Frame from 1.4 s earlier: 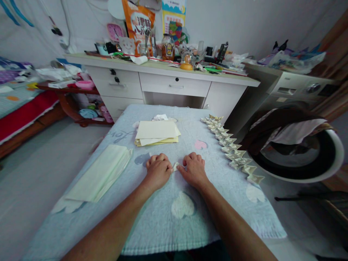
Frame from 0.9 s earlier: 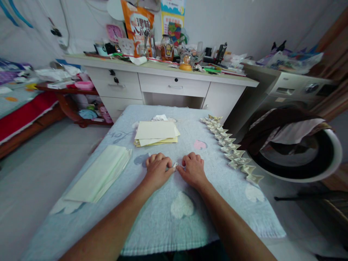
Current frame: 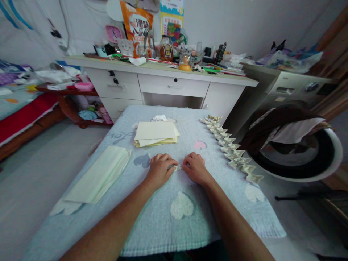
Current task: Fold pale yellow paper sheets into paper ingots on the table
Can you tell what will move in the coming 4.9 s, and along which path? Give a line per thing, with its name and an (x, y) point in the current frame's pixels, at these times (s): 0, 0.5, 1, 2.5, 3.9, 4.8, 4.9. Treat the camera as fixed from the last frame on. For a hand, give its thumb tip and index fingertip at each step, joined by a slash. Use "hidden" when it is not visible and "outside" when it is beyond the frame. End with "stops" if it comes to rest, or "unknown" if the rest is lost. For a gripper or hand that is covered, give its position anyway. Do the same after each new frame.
left hand: (175, 168)/(179, 166) (175, 168)/(178, 166) (176, 167)/(178, 166) (176, 166)/(176, 169) (175, 167)/(173, 169) (172, 164)/(174, 162) (172, 164)/(173, 158)
right hand: (183, 165)/(184, 166) (184, 165)/(184, 162) (185, 167)/(184, 163) (175, 171)/(178, 172) (179, 167)/(181, 168) stops

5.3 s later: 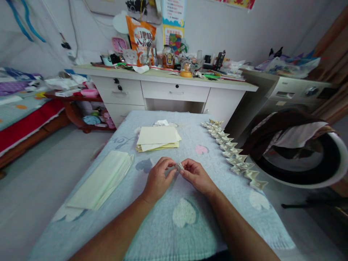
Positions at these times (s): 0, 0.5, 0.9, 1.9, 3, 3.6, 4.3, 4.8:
left hand: (174, 170)/(176, 167) (178, 171)/(179, 168) (180, 173)/(179, 165) (177, 171)/(178, 163) (181, 174)/(178, 172) (182, 173)/(180, 174) (181, 175)/(177, 179) (180, 173)/(178, 178)

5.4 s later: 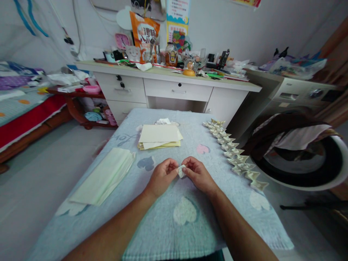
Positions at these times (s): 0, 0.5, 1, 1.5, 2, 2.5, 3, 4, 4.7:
left hand: (180, 169)/(178, 168) (178, 174)/(182, 169) (178, 174)/(182, 172) (178, 173)/(182, 171) (178, 174)/(181, 175) (176, 176)/(180, 178) (177, 175)/(180, 176) (175, 173)/(177, 177) (175, 172)/(176, 176)
right hand: (182, 168)/(183, 167) (185, 170)/(185, 168) (188, 177)/(182, 170) (185, 176)/(181, 169) (185, 175)/(184, 171) (182, 177)/(182, 176) (182, 178)/(181, 175) (181, 177)/(180, 176) (182, 174)/(182, 174)

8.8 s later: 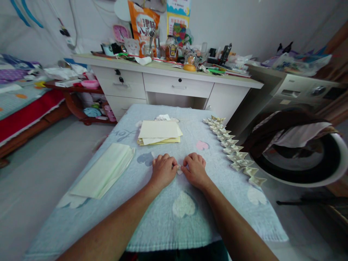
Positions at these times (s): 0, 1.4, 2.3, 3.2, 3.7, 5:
right hand: (182, 167)/(184, 165) (181, 165)/(183, 166) (180, 167)/(182, 164) (179, 170)/(182, 173) (180, 165)/(184, 173) (177, 168)/(181, 170)

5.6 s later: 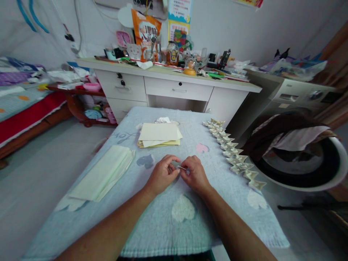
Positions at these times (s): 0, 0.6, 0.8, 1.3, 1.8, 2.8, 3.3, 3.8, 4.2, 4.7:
left hand: (178, 170)/(180, 164) (174, 172)/(177, 174) (174, 171)/(177, 174) (177, 174)/(176, 175) (176, 172)/(177, 175) (175, 170)/(174, 173) (174, 168)/(173, 171) (175, 169)/(172, 168) (175, 171)/(173, 169) (176, 171)/(174, 171)

